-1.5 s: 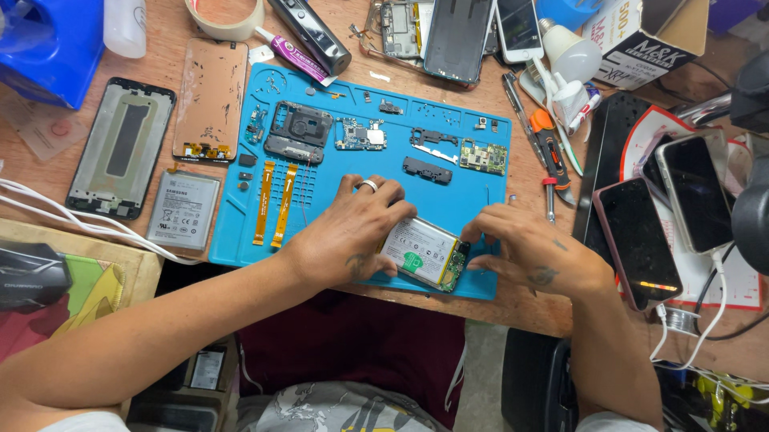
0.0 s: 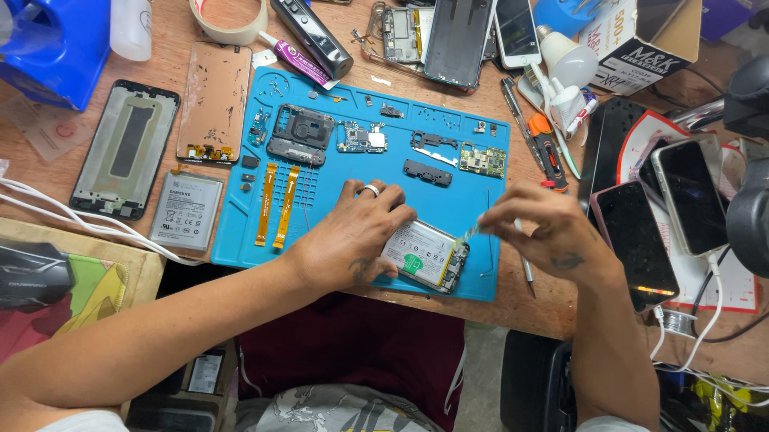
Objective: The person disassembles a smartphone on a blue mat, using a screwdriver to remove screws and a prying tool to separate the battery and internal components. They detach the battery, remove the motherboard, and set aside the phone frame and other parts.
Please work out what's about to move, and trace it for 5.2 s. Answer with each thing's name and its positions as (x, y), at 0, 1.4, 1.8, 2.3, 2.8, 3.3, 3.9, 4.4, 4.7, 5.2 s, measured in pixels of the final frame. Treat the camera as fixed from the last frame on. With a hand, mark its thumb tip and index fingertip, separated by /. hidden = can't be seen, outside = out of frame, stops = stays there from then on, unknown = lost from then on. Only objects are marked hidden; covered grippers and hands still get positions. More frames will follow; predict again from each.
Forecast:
small green circuit board: (470, 234) (480, 176) (478, 180) (479, 193) (477, 181) stops
left hand: (393, 275)/(408, 219) (394, 275)/(406, 218) (394, 278)/(404, 220) (394, 278)/(406, 218) (394, 277)/(406, 218) (394, 278)/(407, 214) (460, 125)/(475, 87) (374, 285)/(378, 273) (392, 301)/(374, 277) (408, 230)/(433, 194)
right hand: (483, 235)/(480, 224) (495, 185)/(501, 175) (490, 186)/(493, 175) (488, 201)/(492, 190) (492, 195)/(502, 187) (493, 193)/(504, 185) (418, 292)/(430, 225) (423, 273)/(433, 229) (452, 252)/(450, 226) (441, 263)/(463, 223)

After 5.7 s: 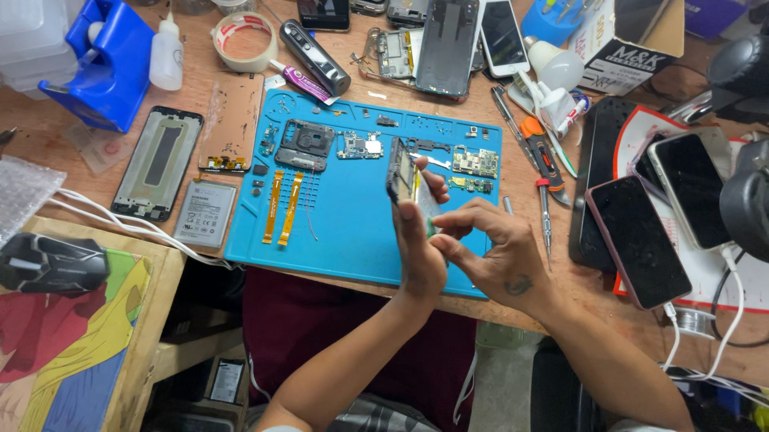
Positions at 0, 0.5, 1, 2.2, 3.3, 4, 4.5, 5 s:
phone frame: (408, 192) (425, 178) (427, 175) (437, 210) (421, 212) (369, 220) (367, 226) (368, 227)
white battery with green pull tab: (425, 206) (438, 196) (438, 193) (445, 220) (465, 225) (466, 203) (456, 218) (428, 225)
curved orange and black flex cable: hidden hidden hidden hidden (445, 216) (388, 219) (385, 227) (385, 229)
left hand: (397, 208)/(425, 165) (419, 195)/(436, 149) (415, 205)/(437, 153) (406, 206)/(467, 191) (378, 187)/(404, 198) (324, 195)/(396, 188) (324, 200)/(395, 195) (345, 202)/(399, 196)
right hand: (438, 248)/(441, 225) (449, 241)/(455, 224) (452, 240)/(447, 235) (437, 258)/(457, 262) (489, 230)/(492, 248) (490, 200)/(502, 165) (460, 224)/(459, 198) (422, 251)/(420, 211)

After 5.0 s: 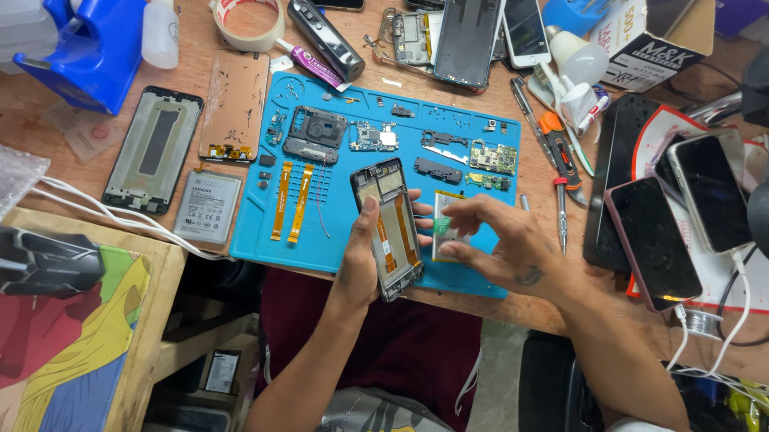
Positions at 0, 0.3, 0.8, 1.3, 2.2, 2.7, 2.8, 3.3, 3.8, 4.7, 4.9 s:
phone frame: (387, 228) (379, 234) (366, 247) (374, 246) (436, 215) (432, 209) (432, 210) (429, 209) (371, 191) stops
white battery with green pull tab: (449, 227) (446, 231) (443, 229) (434, 225) hidden hidden hidden hidden (441, 219) stops
curved orange and black flex cable: (405, 230) (396, 235) (385, 247) (396, 246) (447, 226) (445, 225) (446, 226) (480, 220) (485, 222) (466, 235) (468, 233)
left hand: (365, 202)/(419, 195) (353, 205)/(406, 198) (316, 230)/(395, 211) (320, 221)/(404, 205) (413, 173)/(469, 208) (403, 172)/(463, 188) (405, 173)/(465, 188) (399, 171)/(466, 184) (320, 185)/(386, 148) (331, 181)/(401, 151) (328, 181)/(395, 151)
right hand: (444, 254)/(444, 213) (451, 274)/(450, 209) (443, 272)/(442, 210) (428, 267)/(429, 204) (467, 204)/(469, 191) (468, 211)/(470, 199) (467, 214)/(472, 202) (506, 194)/(520, 184) (490, 194)/(494, 183) (468, 208)/(479, 191) (469, 205)/(476, 186)

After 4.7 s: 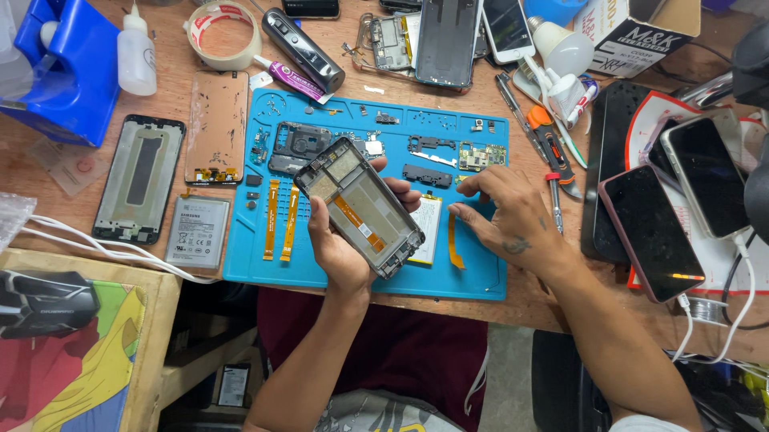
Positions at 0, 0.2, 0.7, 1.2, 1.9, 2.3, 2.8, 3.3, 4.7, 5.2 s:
silver screwdriver with red cap: (556, 208) (556, 208) (556, 208) (556, 208) (556, 208) (556, 208) (556, 208) (556, 208) (522, 198) (499, 96)
thin silver prying knife: (541, 275) (541, 275) (541, 275) (541, 275) (541, 275) (541, 275) (534, 257) (527, 239) (543, 215) hidden
left hand: (308, 200)/(379, 161) (305, 200)/(372, 161) (297, 201)/(358, 159) (300, 201)/(361, 160) (318, 197)/(390, 166) (308, 200)/(387, 166) (314, 200)/(394, 170) (320, 204)/(394, 173) (325, 201)/(396, 176) (329, 202)/(397, 180)
right hand: (453, 212)/(463, 194) (453, 209)/(459, 190) (486, 213)/(469, 192) (461, 213)/(448, 206) (455, 197)/(455, 186) (467, 215)/(460, 210) (459, 211)/(453, 198) (526, 234)/(543, 217) (542, 205)/(545, 183) (524, 107)/(525, 89)

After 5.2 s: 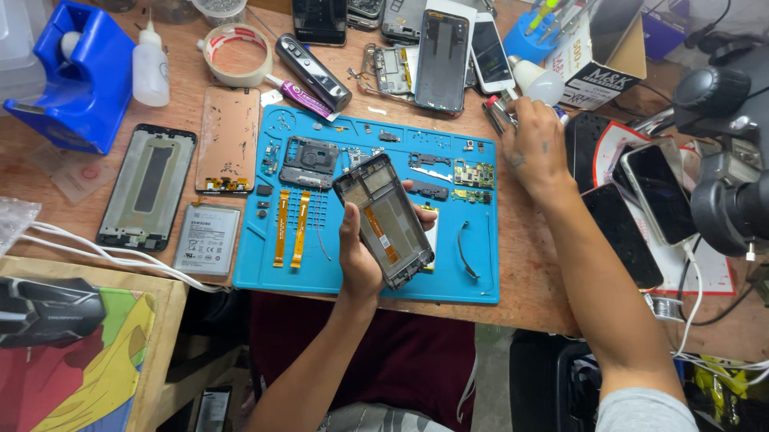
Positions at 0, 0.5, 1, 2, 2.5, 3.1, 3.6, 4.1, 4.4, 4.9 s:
phone frame: (384, 220) (384, 217) (395, 221) (400, 223) (403, 228) (543, 200) (538, 252) (527, 243) (527, 239) (525, 236)
silver screwdriver with red cap: (500, 113) (503, 112) (515, 114) stops
left hand: (348, 205)/(408, 186) (348, 204)/(408, 184) (352, 205)/(423, 189) (355, 198)/(399, 190) (360, 205)/(402, 208) (360, 206)/(416, 200) (389, 213)/(416, 202) (401, 217)/(420, 207) (403, 217)/(420, 209) (440, 235)/(444, 221)
right hand: (512, 126)/(512, 110) (504, 150)/(511, 135) (513, 138)/(517, 128) (450, 219)/(445, 211) (433, 236)/(429, 223) (570, 209)/(573, 197) (564, 254)/(562, 246) (550, 244)/(556, 233) (543, 246)/(553, 230) (532, 247)/(552, 229)

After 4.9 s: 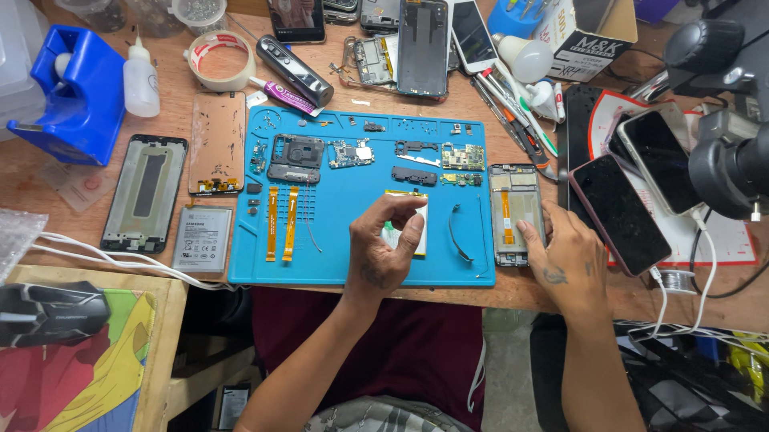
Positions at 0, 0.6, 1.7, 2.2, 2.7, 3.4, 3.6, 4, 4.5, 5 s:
phone frame: (517, 215) (521, 211) (526, 201) (524, 209) (526, 210) (435, 217) (387, 221) (358, 218) stops
white battery with green pull tab: (407, 224) (407, 224) (418, 198) (415, 197) (397, 197) (396, 183) stops
left hand: (421, 216)/(424, 202) (424, 215)/(425, 202) (426, 244)/(392, 192) (433, 255)/(402, 207) (426, 254)/(399, 219) (363, 250)/(354, 223) (356, 262)/(348, 234) (360, 279)/(342, 249) (360, 282)/(352, 252) (361, 281)/(357, 255)
right hand: (523, 225)/(544, 206) (535, 225)/(552, 191) (540, 223)/(556, 198) (546, 227)/(558, 210) (551, 228)/(556, 210) (456, 271)/(462, 236) (398, 283)/(404, 233) (371, 287)/(380, 234) (381, 285)/(376, 242) (379, 282)/(374, 246)

